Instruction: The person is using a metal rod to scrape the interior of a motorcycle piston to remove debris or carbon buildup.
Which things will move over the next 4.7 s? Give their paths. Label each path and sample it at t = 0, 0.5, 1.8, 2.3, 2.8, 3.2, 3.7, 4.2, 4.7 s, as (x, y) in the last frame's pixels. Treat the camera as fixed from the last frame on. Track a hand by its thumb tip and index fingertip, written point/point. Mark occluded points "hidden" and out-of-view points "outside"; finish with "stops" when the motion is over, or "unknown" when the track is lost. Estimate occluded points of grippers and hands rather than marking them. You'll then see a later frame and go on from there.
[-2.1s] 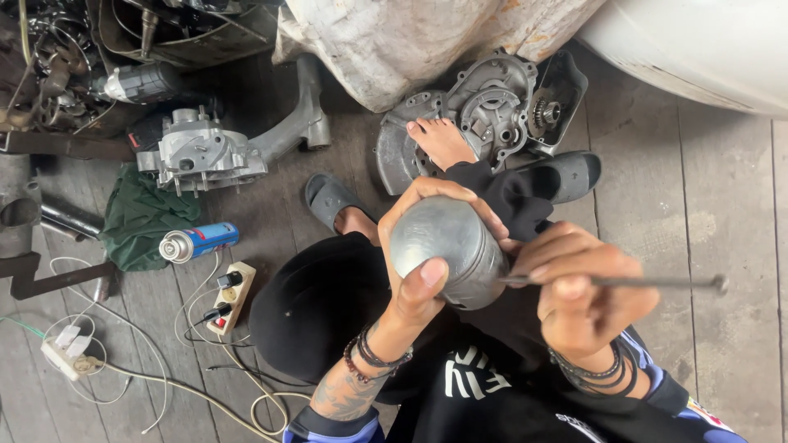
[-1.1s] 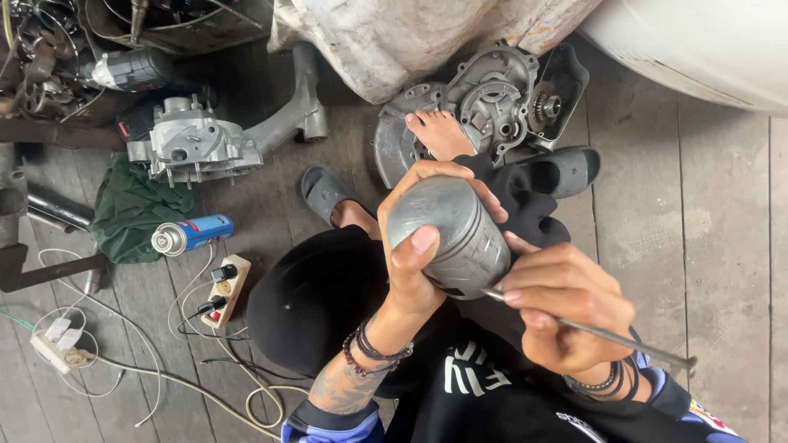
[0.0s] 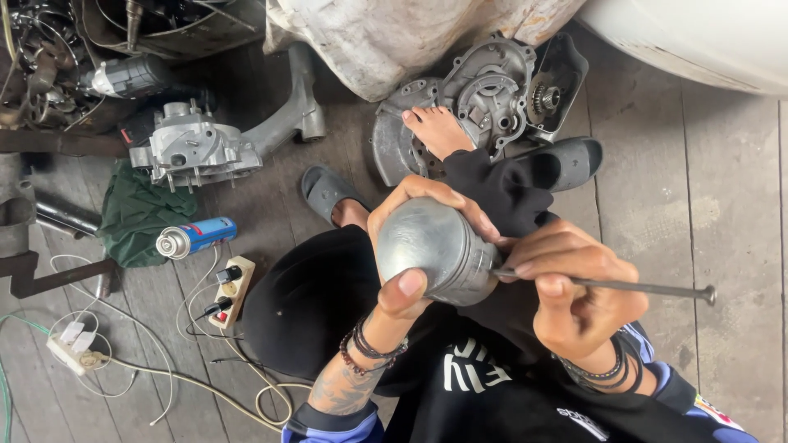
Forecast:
silver motorcycle piston: (437, 251) (442, 259) (448, 275) (448, 276) (450, 282) (446, 276) (442, 266) (439, 260) (436, 254)
long nail-like metal rod: (602, 284) (598, 274) (601, 294) (606, 268) (600, 253) (597, 263) (586, 317) (577, 343) (550, 356)
left hand: (419, 283)/(454, 205) (431, 296)/(454, 211) (432, 305)/(449, 232) (435, 312)/(450, 232) (437, 315)/(452, 236) (431, 312)/(447, 233) (423, 296)/(442, 221) (419, 286)/(437, 209) (420, 278)/(438, 204)
right hand: (540, 264)/(532, 270) (539, 262)/(527, 269) (542, 287)/(523, 290) (551, 259)/(534, 263) (548, 244)/(537, 253) (544, 262)/(530, 274) (525, 299)/(514, 306) (509, 314)/(501, 311) (485, 326)/(481, 317)

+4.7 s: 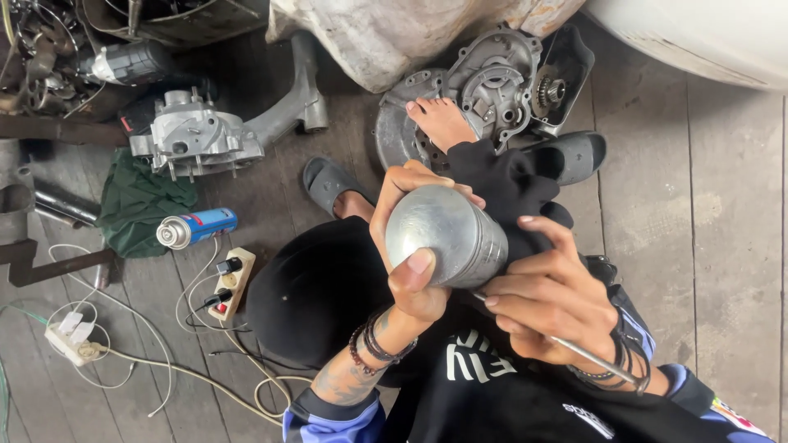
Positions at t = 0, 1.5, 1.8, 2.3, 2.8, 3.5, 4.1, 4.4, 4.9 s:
silver motorcycle piston: (446, 237) (446, 235) (444, 235) (445, 233) (446, 236) (450, 244) (452, 253) (454, 254) (456, 258)
long nail-like metal rod: (558, 341) (554, 348) (562, 340) (592, 308) (590, 313) (614, 248) (611, 242) (608, 232) (606, 229)
left hand: (430, 260)/(447, 188) (434, 252)/(448, 186) (430, 252)/(445, 183) (430, 249)/(444, 183) (431, 253)/(445, 185) (437, 272)/(450, 195) (443, 282)/(453, 202) (445, 284)/(454, 203) (448, 290)/(457, 207)
right hand: (492, 311)/(488, 302) (495, 306)/(495, 303) (501, 303)/(501, 298) (531, 279)/(522, 280) (531, 285)/(523, 280) (555, 237)/(542, 243) (557, 242)/(540, 250) (556, 229)/(540, 239) (555, 232)/(540, 239)

